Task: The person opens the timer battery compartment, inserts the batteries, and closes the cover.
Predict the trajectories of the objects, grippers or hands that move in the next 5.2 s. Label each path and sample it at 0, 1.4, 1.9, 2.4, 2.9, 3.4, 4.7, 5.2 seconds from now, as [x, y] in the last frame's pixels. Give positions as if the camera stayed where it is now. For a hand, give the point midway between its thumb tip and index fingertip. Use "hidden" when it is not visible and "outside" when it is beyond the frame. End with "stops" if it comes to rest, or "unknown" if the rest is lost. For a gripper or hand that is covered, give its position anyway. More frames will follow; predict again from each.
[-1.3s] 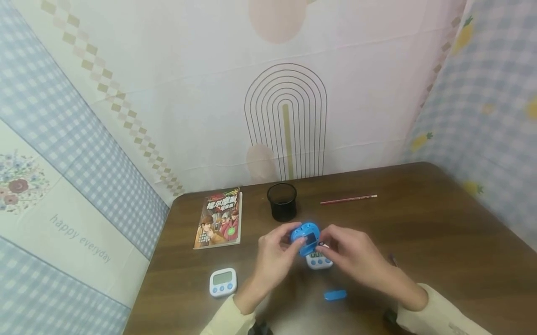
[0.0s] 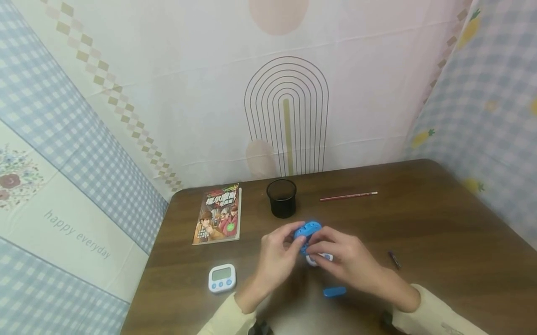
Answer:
blue digital timer: [307, 234] [313, 238] [313, 239] [316, 240] [317, 240] [307, 234] stops
small black battery: hidden [318, 250] [318, 250] [319, 250] [321, 251] [310, 243] stops
right hand: [309, 256] [315, 239] [315, 240] [313, 241] [312, 241] [316, 250] [333, 294] [332, 294]

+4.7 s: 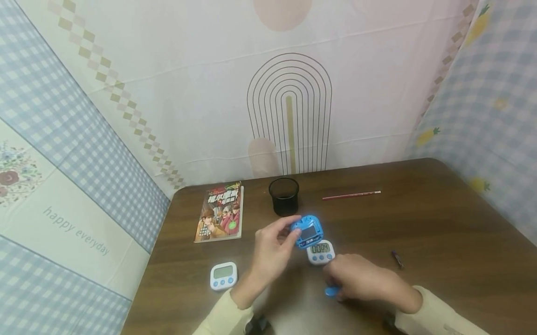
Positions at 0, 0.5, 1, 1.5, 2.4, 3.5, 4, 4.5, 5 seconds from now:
blue battery cover: [333, 291] [333, 294] [333, 293] [332, 290] [323, 274] [317, 273] [317, 272] [316, 263] [315, 260]
right hand: [335, 293] [335, 293] [334, 293] [337, 291] [325, 279] [319, 274] [319, 273] [316, 265] [315, 261]

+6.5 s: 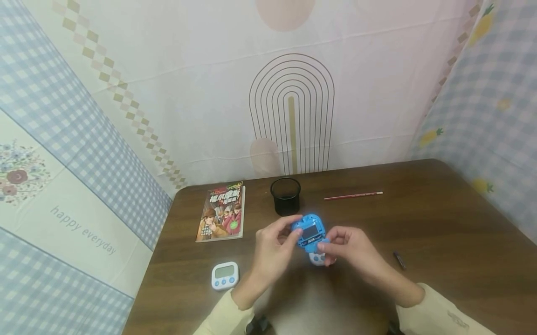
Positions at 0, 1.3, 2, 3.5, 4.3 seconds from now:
blue battery cover: [314, 248] [316, 245] [317, 246] [323, 240] hidden
left hand: [304, 223] [308, 227] [311, 229] [316, 231] [320, 235]
right hand: [322, 246] [318, 238] [320, 235] [323, 231] [317, 241]

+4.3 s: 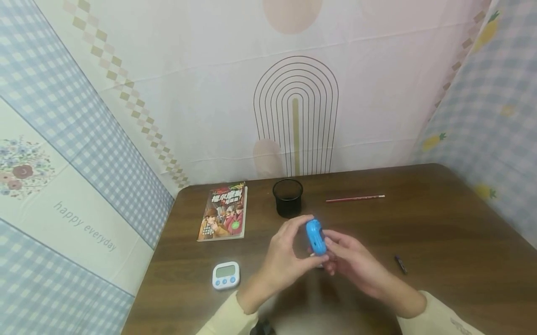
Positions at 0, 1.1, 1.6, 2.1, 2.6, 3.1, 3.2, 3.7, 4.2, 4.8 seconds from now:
blue digital timer: [316, 237] [301, 235] [294, 240] [290, 252] [289, 256] [290, 256] [290, 256] [290, 256] [292, 256] [287, 260]
left hand: [322, 237] [307, 235] [299, 240] [293, 252] [290, 259] [291, 260] [290, 260] [290, 260] [292, 259] [266, 258]
right hand: [320, 242] [321, 240] [314, 249] [308, 264] [304, 276] [301, 283] [301, 284] [301, 278] [301, 282] [310, 276]

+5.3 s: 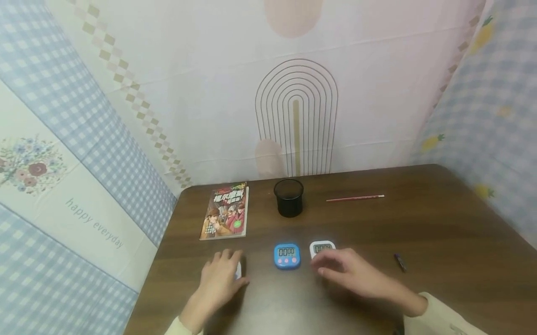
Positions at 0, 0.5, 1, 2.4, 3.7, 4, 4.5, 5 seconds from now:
white digital timer: [237, 271] [238, 266] [246, 261] [281, 248] [308, 246] [308, 248] [311, 239] [311, 239]
left hand: [248, 268] [248, 267] [254, 260] [292, 244] [319, 250] [319, 251] [317, 245] [315, 243]
right hand: [315, 267] [321, 267] [322, 265] [310, 261] [312, 259] [313, 257] [316, 247] [317, 247]

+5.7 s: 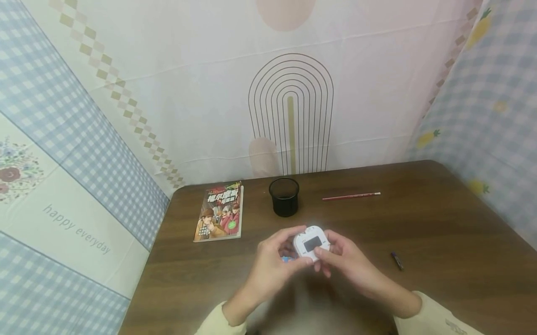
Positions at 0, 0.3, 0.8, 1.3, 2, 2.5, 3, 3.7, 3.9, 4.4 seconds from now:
white digital timer: [311, 244] [311, 243] [311, 243] [312, 243] [307, 237] [299, 231] stops
white battery cover: [316, 254] [316, 254] [317, 254] [316, 258] [318, 256] [317, 253] [315, 261] [311, 272] [311, 276] [315, 287]
left hand: [312, 243] [310, 241] [310, 241] [310, 240] [304, 235] [296, 228] stops
right hand: [316, 250] [316, 249] [316, 250] [315, 252] [316, 245] [315, 253] [315, 263] [314, 274] [313, 277] [319, 289]

